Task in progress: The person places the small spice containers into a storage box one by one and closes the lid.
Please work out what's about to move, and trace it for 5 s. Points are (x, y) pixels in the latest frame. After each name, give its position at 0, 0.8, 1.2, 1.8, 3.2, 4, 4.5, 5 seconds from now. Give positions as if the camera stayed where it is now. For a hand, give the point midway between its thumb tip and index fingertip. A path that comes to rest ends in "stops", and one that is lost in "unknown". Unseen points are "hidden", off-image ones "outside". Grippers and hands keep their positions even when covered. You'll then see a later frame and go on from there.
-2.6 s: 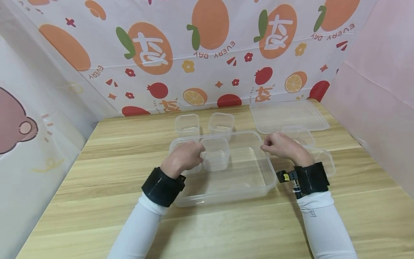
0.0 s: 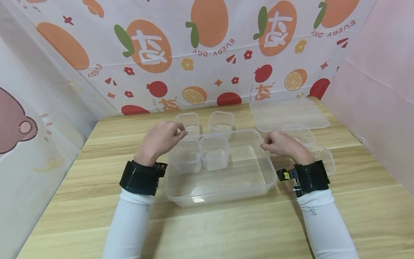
small clear plastic container: (188, 124) (188, 124) (188, 124) (188, 124) (187, 123) (185, 125) (182, 120) (180, 115)
left hand: (174, 134) (165, 129) (163, 129) (162, 129) (165, 130) (162, 130) (156, 125) (153, 121)

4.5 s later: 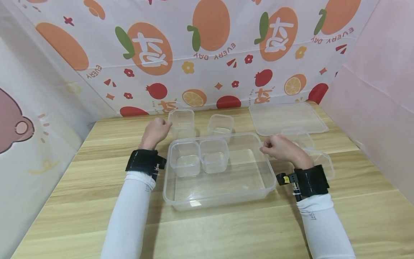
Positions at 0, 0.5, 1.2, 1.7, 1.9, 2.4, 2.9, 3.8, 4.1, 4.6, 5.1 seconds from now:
small clear plastic container: (182, 123) (181, 119) (185, 116) (191, 116) (195, 117) (203, 120) (209, 122) (221, 127) (225, 129) (231, 130) (235, 134)
left hand: (156, 128) (154, 124) (154, 120) (160, 119) (163, 121) (172, 123) (177, 126) (190, 128) (194, 130) (199, 132) (205, 135)

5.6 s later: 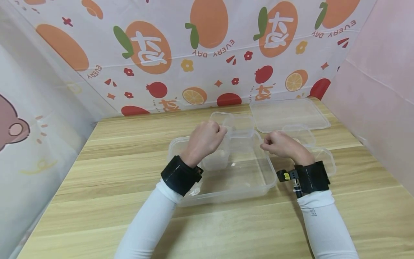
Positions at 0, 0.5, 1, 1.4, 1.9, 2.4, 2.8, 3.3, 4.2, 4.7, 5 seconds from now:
small clear plastic container: (239, 134) (243, 135) (244, 137) (245, 142) (246, 149) (247, 157) (247, 157) (245, 150) stops
left hand: (209, 136) (212, 136) (214, 139) (216, 141) (219, 147) (223, 152) (229, 166) (228, 159) (232, 155) (222, 143) (208, 138)

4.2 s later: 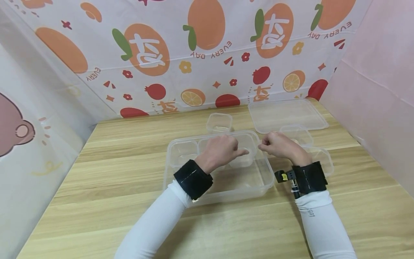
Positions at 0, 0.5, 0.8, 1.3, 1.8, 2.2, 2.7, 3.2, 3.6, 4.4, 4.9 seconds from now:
left hand: (229, 155) (219, 143) (205, 138) (183, 135) (165, 139) (155, 147) (159, 156) stops

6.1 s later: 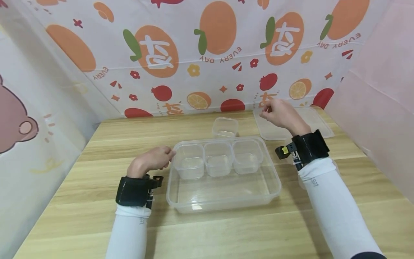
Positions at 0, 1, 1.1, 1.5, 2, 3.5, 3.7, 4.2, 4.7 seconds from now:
right hand: (252, 114) (238, 118) (237, 118) (236, 122) (230, 129) (228, 133) (228, 133) (227, 130) (227, 122)

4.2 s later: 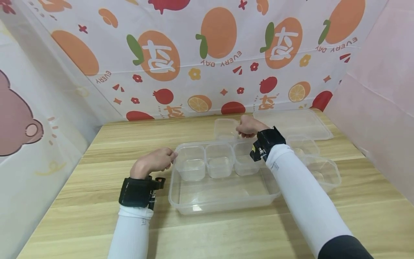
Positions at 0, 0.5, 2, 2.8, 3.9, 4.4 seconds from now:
small clear plastic container: (226, 130) (225, 123) (218, 120) (211, 128) (207, 138) (205, 143)
right hand: (228, 132) (228, 124) (223, 121) (216, 127) (213, 135) (211, 139)

